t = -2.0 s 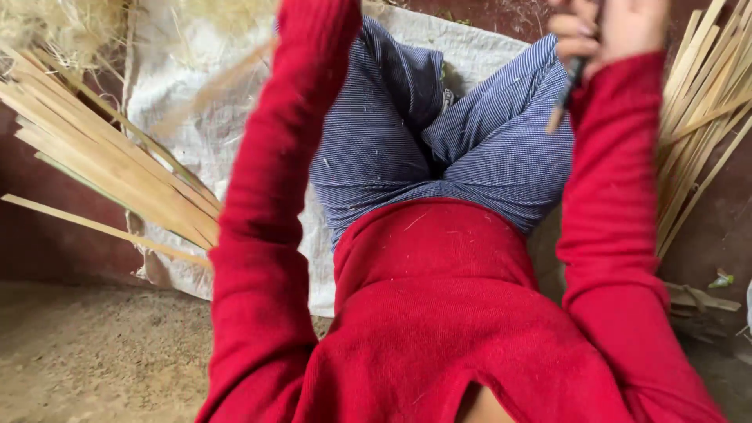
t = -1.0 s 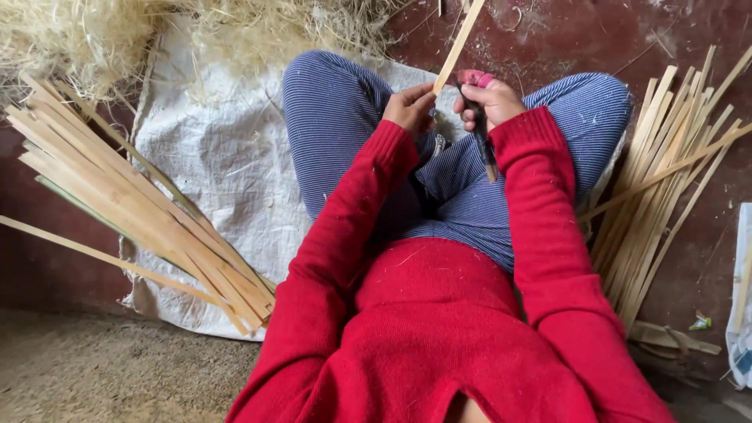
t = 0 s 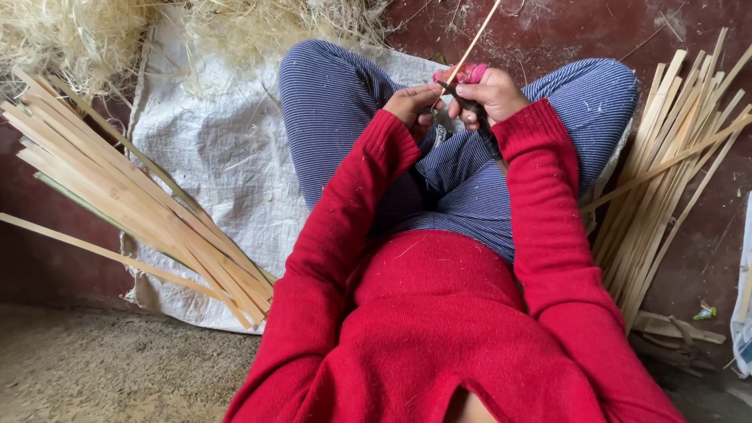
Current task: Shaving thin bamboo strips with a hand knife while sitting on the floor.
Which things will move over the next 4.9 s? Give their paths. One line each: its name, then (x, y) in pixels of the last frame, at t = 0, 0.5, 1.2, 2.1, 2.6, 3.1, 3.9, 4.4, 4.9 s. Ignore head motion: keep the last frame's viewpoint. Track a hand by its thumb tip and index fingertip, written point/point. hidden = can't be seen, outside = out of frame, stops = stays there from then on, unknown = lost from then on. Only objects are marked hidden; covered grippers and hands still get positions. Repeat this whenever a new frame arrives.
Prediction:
thin bamboo strip: (470, 48) (459, 62) (450, 93) (351, 65) (451, 48) (445, 50) (455, 63) (442, 85) (445, 71)
black-handled knife: (482, 125) (487, 116) (496, 101) (525, 59) (495, 112) (485, 120) (479, 124) (480, 117) (471, 126)
left hand: (439, 92)/(446, 90) (426, 117)/(438, 108) (396, 178)/(411, 171) (352, 96)/(365, 84) (441, 68)/(453, 76) (437, 74)/(448, 79) (448, 83)/(443, 103) (428, 104)/(428, 105) (433, 94)/(430, 101)
right hand: (454, 90)/(438, 78) (462, 81)/(443, 71) (485, 52)/(481, 44) outside/(555, 5) (486, 46)/(469, 52) (459, 79)/(454, 71) (448, 84)/(451, 83) (458, 70)/(458, 66) (440, 90)/(434, 73)

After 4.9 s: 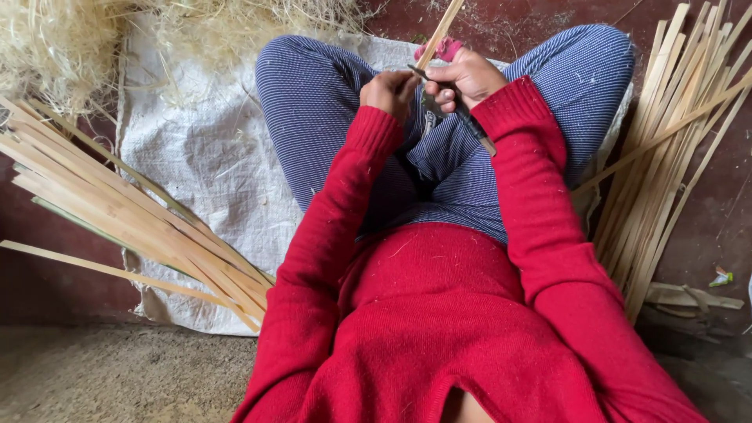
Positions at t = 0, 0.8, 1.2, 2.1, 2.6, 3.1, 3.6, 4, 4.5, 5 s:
thin bamboo strip: (429, 53) (411, 94) (404, 107) (411, 96) (416, 58) (406, 99) (423, 66) (416, 82) (402, 60) (427, 47)
black-handled knife: (461, 108) (469, 104) (475, 89) (478, 87) (453, 120) (484, 76) (475, 93) (484, 77) (471, 86) (458, 104)
left hand: (419, 78)/(417, 85) (396, 127)/(396, 125) (378, 153)/(382, 152) (390, 138)/(396, 140) (405, 93)/(406, 94) (383, 151)/(390, 151) (412, 85)/(417, 94) (398, 116)/(401, 130) (389, 96)/(396, 109) (411, 84)/(406, 96)
right hand: (425, 73)/(417, 55) (430, 66)/(419, 57) (444, 48)/(445, 39) (447, 40)/(457, 34) (414, 87)/(414, 84) (452, 28)/(451, 23) (445, 54)/(450, 41) (452, 35)/(458, 31) (451, 37)/(437, 36) (425, 68)/(415, 57)

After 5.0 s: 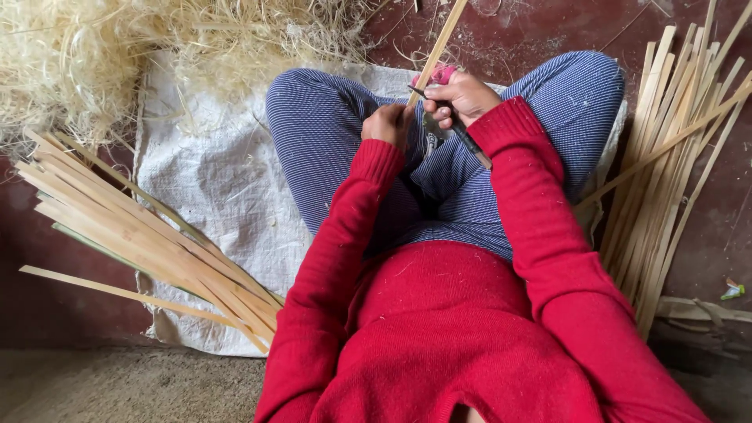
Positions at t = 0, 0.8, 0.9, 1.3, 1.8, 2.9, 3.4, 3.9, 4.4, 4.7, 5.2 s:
thin bamboo strip: (425, 74) (407, 131) (396, 125) (419, 80) (408, 112) (413, 106) (401, 117) (412, 100) (406, 121) (401, 111) (412, 111)
black-handled knife: (457, 126) (480, 96) (481, 89) (460, 125) (468, 110) (465, 116) (481, 91) (459, 126) (472, 105) (474, 103) (472, 111)
left hand: (411, 109)/(407, 119) (386, 168)/(388, 171) (377, 169)/(382, 173) (405, 116)/(410, 126) (392, 148)/(395, 154) (399, 131)/(397, 136) (385, 151)/(388, 157) (401, 127)/(404, 133) (389, 161)/(393, 168) (385, 150)/(391, 158) (396, 146)/(399, 153)
right hand: (424, 94)/(414, 84) (459, 49)/(460, 43) (459, 46)/(463, 37) (426, 89)/(417, 82) (440, 66)/(442, 62) (433, 74)/(428, 63) (463, 40)/(461, 38) (424, 93)/(410, 86) (454, 64)/(446, 51) (456, 51)/(453, 48) (443, 70)/(445, 69)

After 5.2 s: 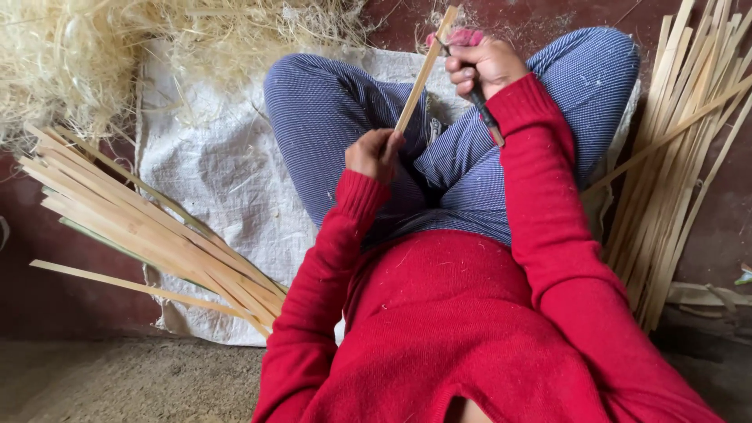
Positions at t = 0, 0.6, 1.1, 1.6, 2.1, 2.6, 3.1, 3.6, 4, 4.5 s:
thin bamboo strip: (414, 98) (424, 134) (415, 133) (423, 132) (404, 59) (425, 55) (418, 60) (423, 56) (422, 69) (408, 59)
black-handled knife: (477, 96) (482, 125) (473, 102) (486, 85) (466, 113) (458, 125) (459, 129) (464, 126) (467, 109) (471, 119)
left hand: (398, 134)/(401, 142) (417, 87)/(409, 68) (361, 40)/outside (386, 184)/(388, 174) (397, 93)/(406, 93) (415, 93)/(418, 95) (416, 97)/(421, 96) (423, 91)/(422, 98) (415, 95)/(420, 105) (404, 91)/(406, 98)
right hand: (446, 54)/(448, 52) (464, 54)/(423, 51) (467, 32)/(455, 18) (519, 4)/(490, 6) (437, 73)/(428, 63) (420, 88)/(409, 76) (415, 96)/(403, 83) (423, 87)/(419, 90) (430, 72)/(437, 70) (435, 77)/(419, 70)

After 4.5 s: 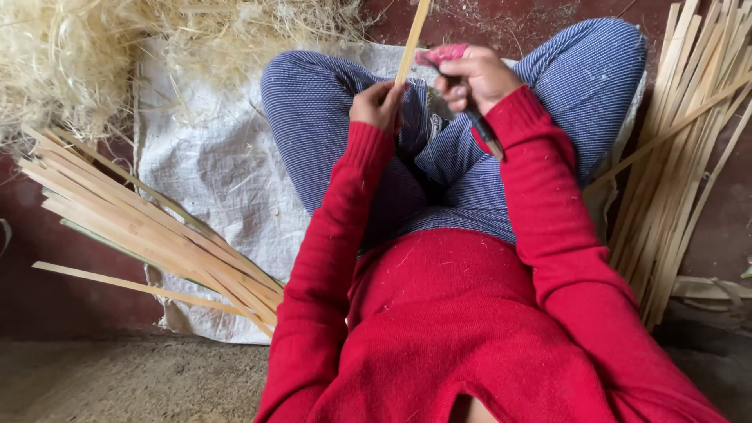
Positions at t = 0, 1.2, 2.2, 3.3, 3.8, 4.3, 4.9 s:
thin bamboo strip: (409, 52) (425, 57) (414, 79) (413, 67) (407, 109) (423, 62) (409, 101)
black-handled knife: (474, 113) (458, 126) (459, 120) (451, 131) (472, 102) (458, 124) (471, 94)
left hand: (405, 85)/(407, 93) (411, 98)/(409, 96) (404, 115)/(402, 113) (402, 103)/(402, 101) (393, 146)/(398, 147) (411, 89)/(413, 96) (397, 138)/(397, 138)
right hand: (437, 70)/(420, 63) (415, 90)/(404, 76) (423, 83)/(421, 78) (411, 99)/(406, 99) (438, 54)/(432, 42) (421, 84)/(413, 78) (442, 48)/(438, 42)

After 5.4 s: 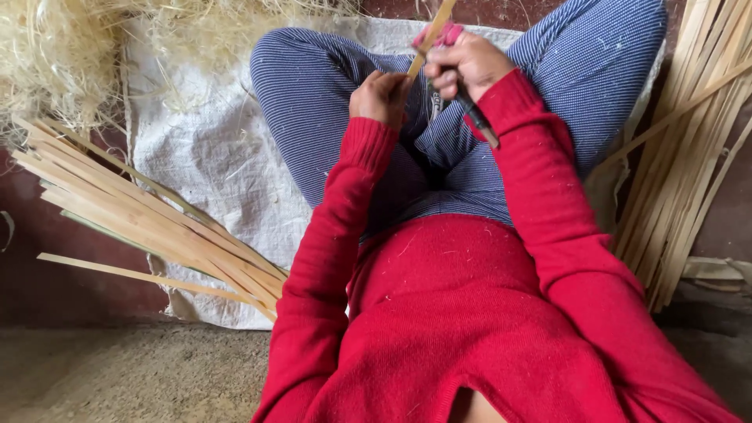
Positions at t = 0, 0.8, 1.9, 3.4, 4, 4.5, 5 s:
thin bamboo strip: (423, 51) (407, 63) (419, 42) (413, 72) (422, 39) (401, 68) (422, 52)
black-handled knife: (465, 101) (461, 113) (467, 96) (475, 84) (459, 99) (487, 63) (473, 84)
left hand: (411, 79)/(410, 80) (394, 100)/(392, 100) (412, 70)/(414, 77) (401, 106)/(399, 118) (410, 72)/(406, 77) (391, 102)/(389, 106) (406, 82)/(408, 98)
right hand: (428, 56)/(417, 42) (418, 73)/(403, 70) (434, 51)/(428, 38) (439, 41)/(437, 25) (423, 53)/(411, 49) (465, 1)/(468, 6) (449, 25)/(440, 23)

